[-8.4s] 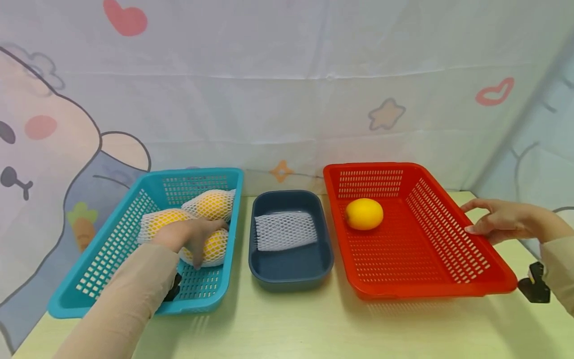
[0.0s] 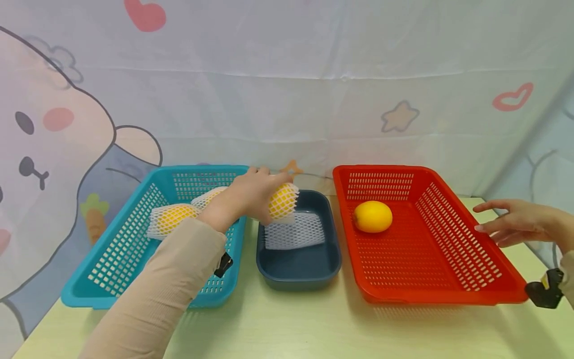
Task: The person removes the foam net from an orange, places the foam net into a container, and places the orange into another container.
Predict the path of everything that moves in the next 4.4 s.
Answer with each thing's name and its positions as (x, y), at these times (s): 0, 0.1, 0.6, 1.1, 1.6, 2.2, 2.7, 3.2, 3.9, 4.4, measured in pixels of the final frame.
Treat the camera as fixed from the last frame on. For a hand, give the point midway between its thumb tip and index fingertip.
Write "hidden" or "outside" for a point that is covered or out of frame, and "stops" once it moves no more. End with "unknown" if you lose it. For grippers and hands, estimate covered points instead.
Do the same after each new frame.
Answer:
orange: (277, 200) (278, 201) (282, 201) (285, 203) (289, 204) (291, 204) (293, 205) (295, 206) (301, 204) (305, 202)
white foam net: (281, 201) (281, 202) (285, 202) (289, 204) (293, 205) (295, 205) (297, 206) (299, 207) (305, 205) (309, 203)
left hand: (288, 200) (289, 199) (291, 201) (289, 201) (290, 203) (293, 205) (294, 205) (296, 204) (302, 201) (306, 200)
right hand: (460, 218) (459, 216) (454, 210) (450, 206) (439, 199) (417, 192) (396, 189) (375, 187) (351, 192) (341, 192)

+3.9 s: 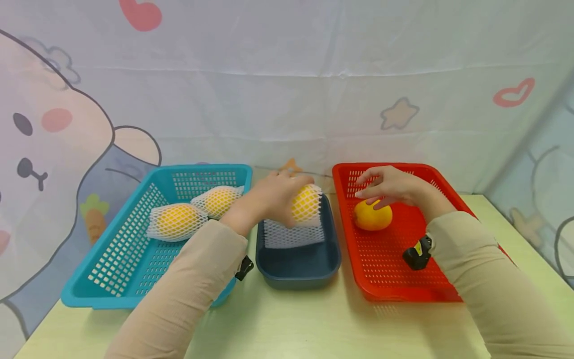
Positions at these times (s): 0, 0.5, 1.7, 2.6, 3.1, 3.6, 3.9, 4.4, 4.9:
orange: (300, 202) (304, 201) (308, 195) (311, 192) (314, 190) (318, 190) stops
white foam net: (304, 203) (308, 202) (312, 197) (315, 194) (317, 192) stops
left hand: (302, 200) (306, 199) (311, 195) (313, 193) (318, 188) (323, 189) (320, 192) (316, 192) (314, 190)
right hand: (350, 190) (341, 190) (323, 193) (318, 186) (314, 182) (310, 185) (309, 185) (312, 185) (315, 182)

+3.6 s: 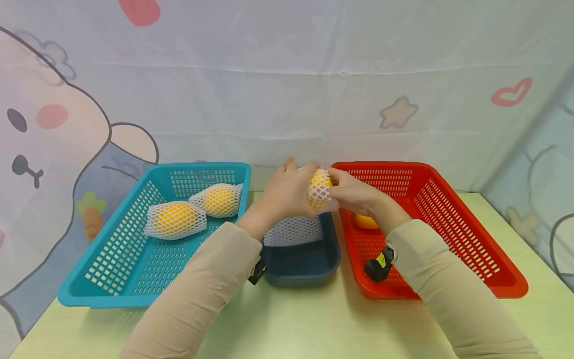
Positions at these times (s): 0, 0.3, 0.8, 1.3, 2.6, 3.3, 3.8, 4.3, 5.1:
orange: (317, 188) (316, 190) (318, 188) (320, 188) (331, 183) (341, 182) (348, 181) (356, 179) (377, 178)
white foam net: (318, 192) (318, 194) (319, 192) (319, 191) (320, 188) (310, 195) (306, 197) (303, 205) (300, 220)
left hand: (322, 188) (319, 191) (315, 191) (313, 189) (307, 187) (299, 189) (297, 189) (297, 196) (298, 210)
right hand: (309, 183) (308, 184) (311, 183) (314, 181) (327, 175) (335, 172) (343, 170) (352, 169) (371, 168)

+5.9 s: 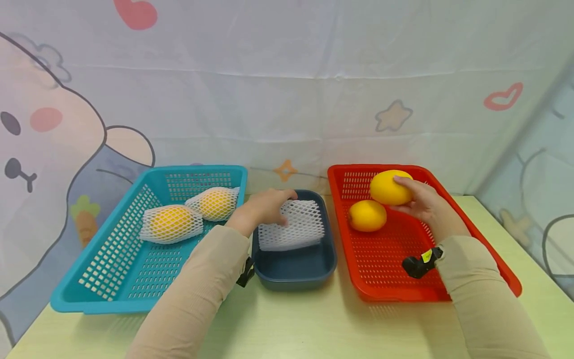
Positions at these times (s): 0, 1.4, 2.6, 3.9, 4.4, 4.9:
orange: (392, 187) (405, 218) (409, 218) stops
white foam net: (294, 221) (294, 222) (294, 224) (295, 261) stops
left hand: (292, 209) (291, 209) (290, 208) (272, 194) (256, 192) (243, 193)
right hand: (384, 177) (395, 207) (401, 207) (427, 191) (451, 208) (449, 220)

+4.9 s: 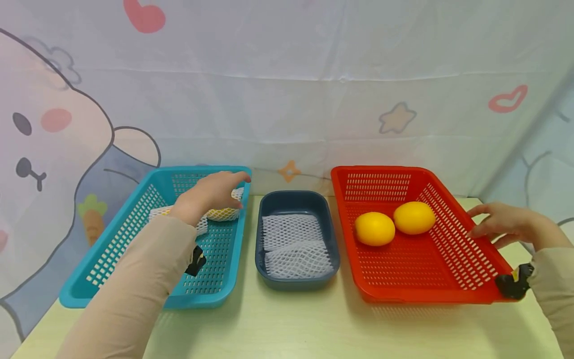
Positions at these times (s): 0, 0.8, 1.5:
left hand: (247, 193) (232, 196) (219, 199)

